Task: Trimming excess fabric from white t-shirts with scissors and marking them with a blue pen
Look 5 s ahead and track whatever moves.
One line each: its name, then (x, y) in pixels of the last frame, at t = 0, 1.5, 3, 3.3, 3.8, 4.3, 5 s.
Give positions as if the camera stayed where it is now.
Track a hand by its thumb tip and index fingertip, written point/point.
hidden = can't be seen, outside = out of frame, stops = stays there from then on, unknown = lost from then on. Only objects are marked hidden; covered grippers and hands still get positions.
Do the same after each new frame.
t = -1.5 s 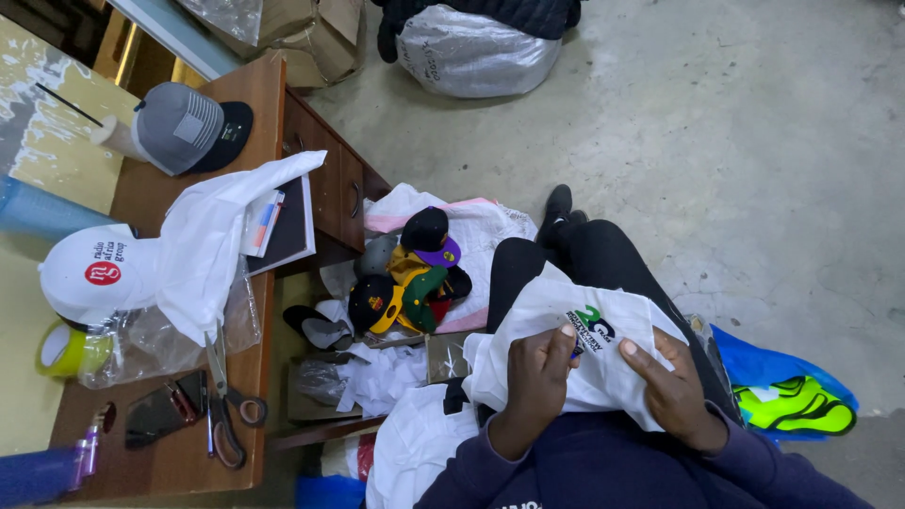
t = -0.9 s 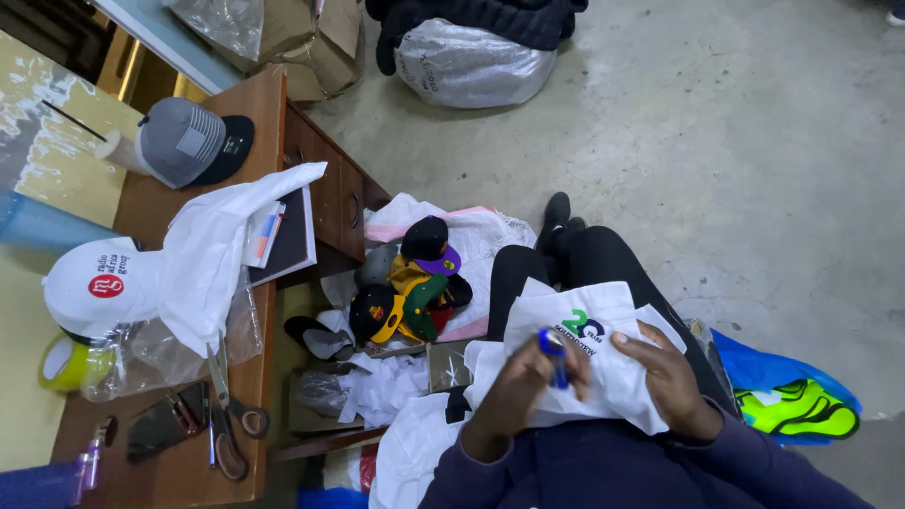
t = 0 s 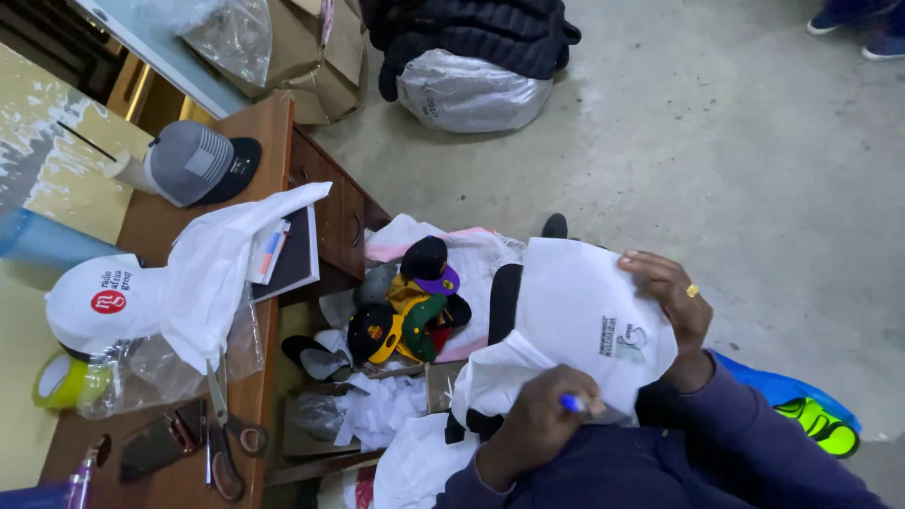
white t-shirt with green and black logo: (566, 336) (572, 368) (596, 359) (581, 369) (577, 366) (611, 370) (585, 353)
blue pen-like lighter: (571, 404) hidden (245, 445) (206, 471) (187, 490) stops
thin white fabric strip: hidden hidden (542, 261) (531, 285) (518, 289) (580, 400) hidden
left hand: (589, 407)/(581, 404) (621, 413)/(609, 380) (279, 440)/(242, 449) (211, 475)/(194, 475) (545, 349)/(535, 325) (590, 357)/(598, 332) (303, 420)/(303, 419)
right hand: (616, 308)/(634, 302) (603, 322)/(616, 329) (637, 288)/(639, 307) (628, 318)/(625, 340) (608, 323)/(592, 330) (614, 342)/(577, 325) (640, 300)/(649, 300)

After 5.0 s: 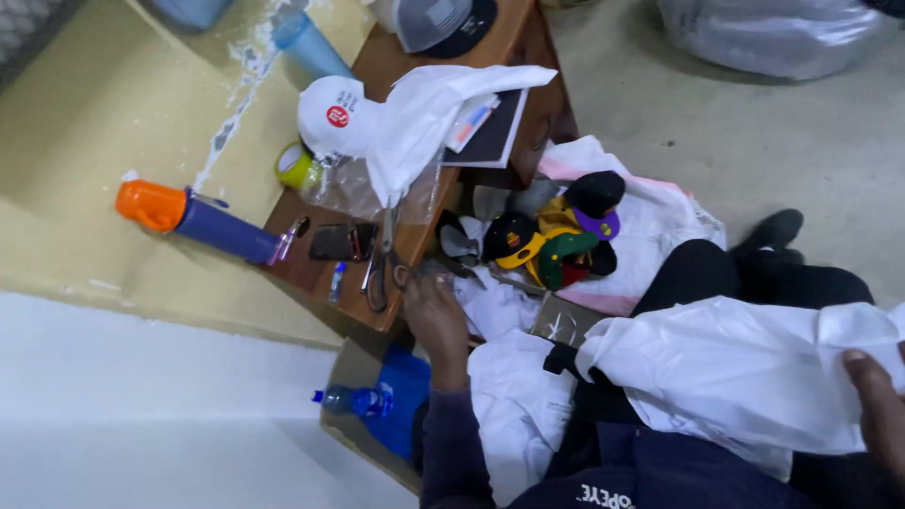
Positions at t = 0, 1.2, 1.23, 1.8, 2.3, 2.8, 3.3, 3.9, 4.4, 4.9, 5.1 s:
white t-shirt with green and black logo: (735, 370) (764, 400) (755, 397) (745, 417) (766, 416) (766, 402) (753, 402) (729, 397) (724, 402) (726, 413) (727, 411)
large black-handled scissors: (385, 257) (394, 254) (394, 254) (751, 313) (746, 276) (686, 391) (667, 391) (671, 382) (674, 386) (713, 343) (733, 316)
right hand: (856, 352)/(865, 359) (836, 390)/(865, 407) (829, 389)/(855, 404) (751, 391)/(778, 405) (770, 385)/(803, 416) (873, 367)/(837, 354) (826, 366)/(800, 345) (763, 391)/(754, 386) (738, 402)/(737, 401) (765, 384)/(738, 349) (774, 379)/(752, 367)

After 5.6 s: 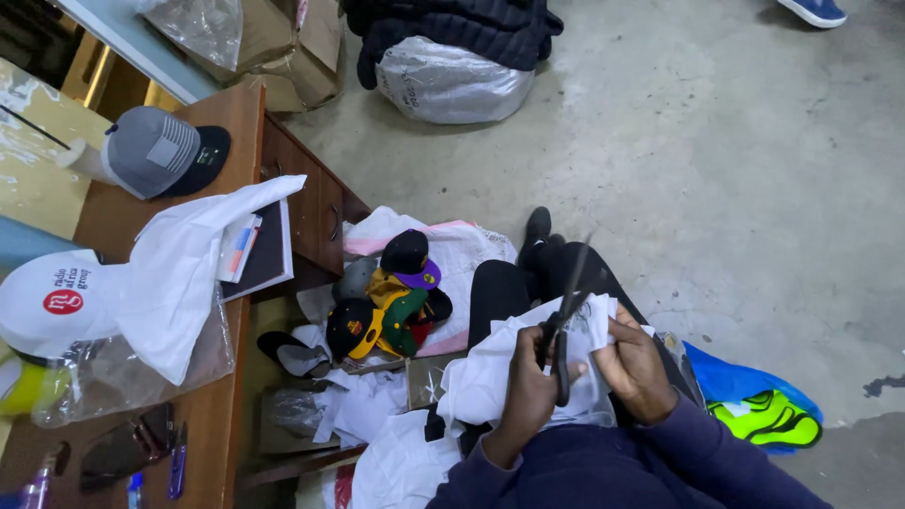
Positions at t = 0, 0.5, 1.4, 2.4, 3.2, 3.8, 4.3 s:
white t-shirt with green and black logo: (573, 368) (568, 367) (560, 363) (558, 381) (547, 369) stops
large black-handled scissors: (560, 321) (513, 318) (521, 321) (505, 322) (529, 407) (530, 394) (527, 398)
left hand: (584, 374)/(552, 337) (552, 366)/(547, 346) (552, 368)/(536, 347) (542, 365)/(536, 349) (524, 460)/(520, 449) (523, 450)/(512, 433) (521, 455)/(511, 441)
right hand: (606, 320)/(596, 298) (622, 335)/(624, 317) (578, 352)/(579, 374) (577, 378)/(574, 383) (593, 325)/(586, 325) (590, 307)/(575, 294) (591, 312)/(573, 299)

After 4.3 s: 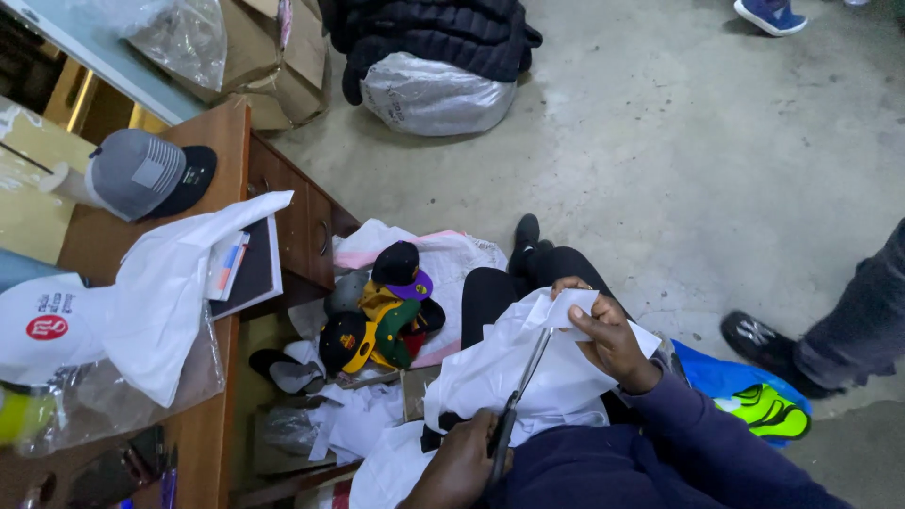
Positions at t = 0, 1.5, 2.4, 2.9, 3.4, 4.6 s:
white t-shirt with green and black logo: (530, 368) (548, 375) (536, 374) (535, 382) (536, 386) (534, 374)
large black-handled scissors: (513, 400) (503, 364) (469, 325) (485, 321) (488, 313) (498, 390)
left hand: (509, 457)/(498, 443) (515, 406)/(490, 392) (512, 364)/(500, 349) (522, 358)/(510, 343) (522, 359)/(514, 341) (501, 440)/(488, 429)
right hand: (571, 311)/(553, 300) (554, 354)/(546, 350) (580, 331)/(579, 307) (535, 349)/(545, 360) (539, 374)/(556, 378) (551, 301)/(576, 318)

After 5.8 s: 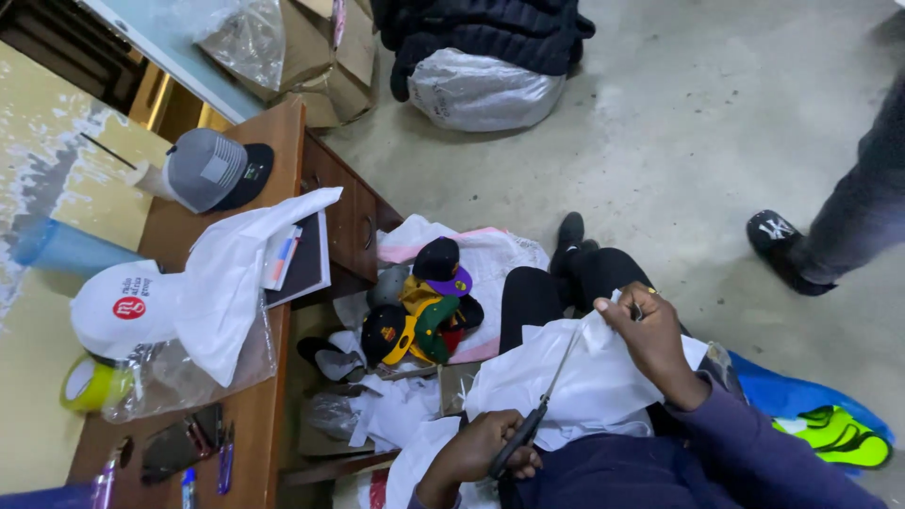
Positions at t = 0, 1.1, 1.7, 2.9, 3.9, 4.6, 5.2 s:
large black-handled scissors: (542, 406) (557, 406) (562, 397) (564, 408) (575, 407) (235, 422) hidden
left hand: (529, 454)/(526, 448) (542, 458)/(536, 449) (550, 451)/(543, 442) (550, 460)/(546, 462) (560, 456)/(555, 457) (295, 425)/(293, 437) (272, 401)/(269, 419)
right hand: (601, 307)/(620, 325) (609, 305)/(611, 316) (604, 324)/(615, 336) (604, 340)/(616, 347) (606, 349)/(629, 357) (630, 342)/(645, 341) (615, 345)/(606, 335)

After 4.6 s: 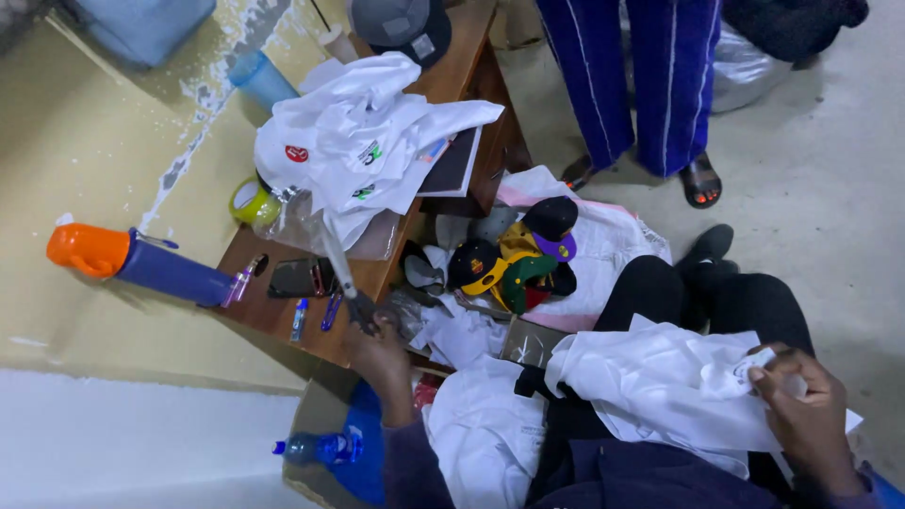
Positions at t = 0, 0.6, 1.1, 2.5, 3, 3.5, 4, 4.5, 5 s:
white t-shirt with green and black logo: (672, 385) (653, 386) (677, 391) (621, 336) (627, 327) (641, 310) (677, 339) (703, 360) (703, 360)
large black-handled scissors: (351, 294) hidden hidden (365, 281) stops
small crumpled white fabric scrap: hidden hidden hidden hidden hidden hidden hidden (662, 353) (517, 315)
left hand: (384, 319)/(378, 328) (367, 290)/(358, 305) (417, 277)/(394, 283) (598, 355)/(602, 338) (491, 466)/(491, 461) (617, 361)/(633, 343) (703, 440)/(712, 439) (661, 376)/(669, 357) (514, 315)/(514, 316)
right hand: (753, 379)/(772, 384) (734, 374)/(728, 361) (728, 375)/(722, 364) (660, 388)/(656, 368) (659, 384)/(656, 350) (686, 365)/(678, 354) (712, 346)/(690, 358) (682, 353)/(653, 335) (669, 380)/(675, 332)

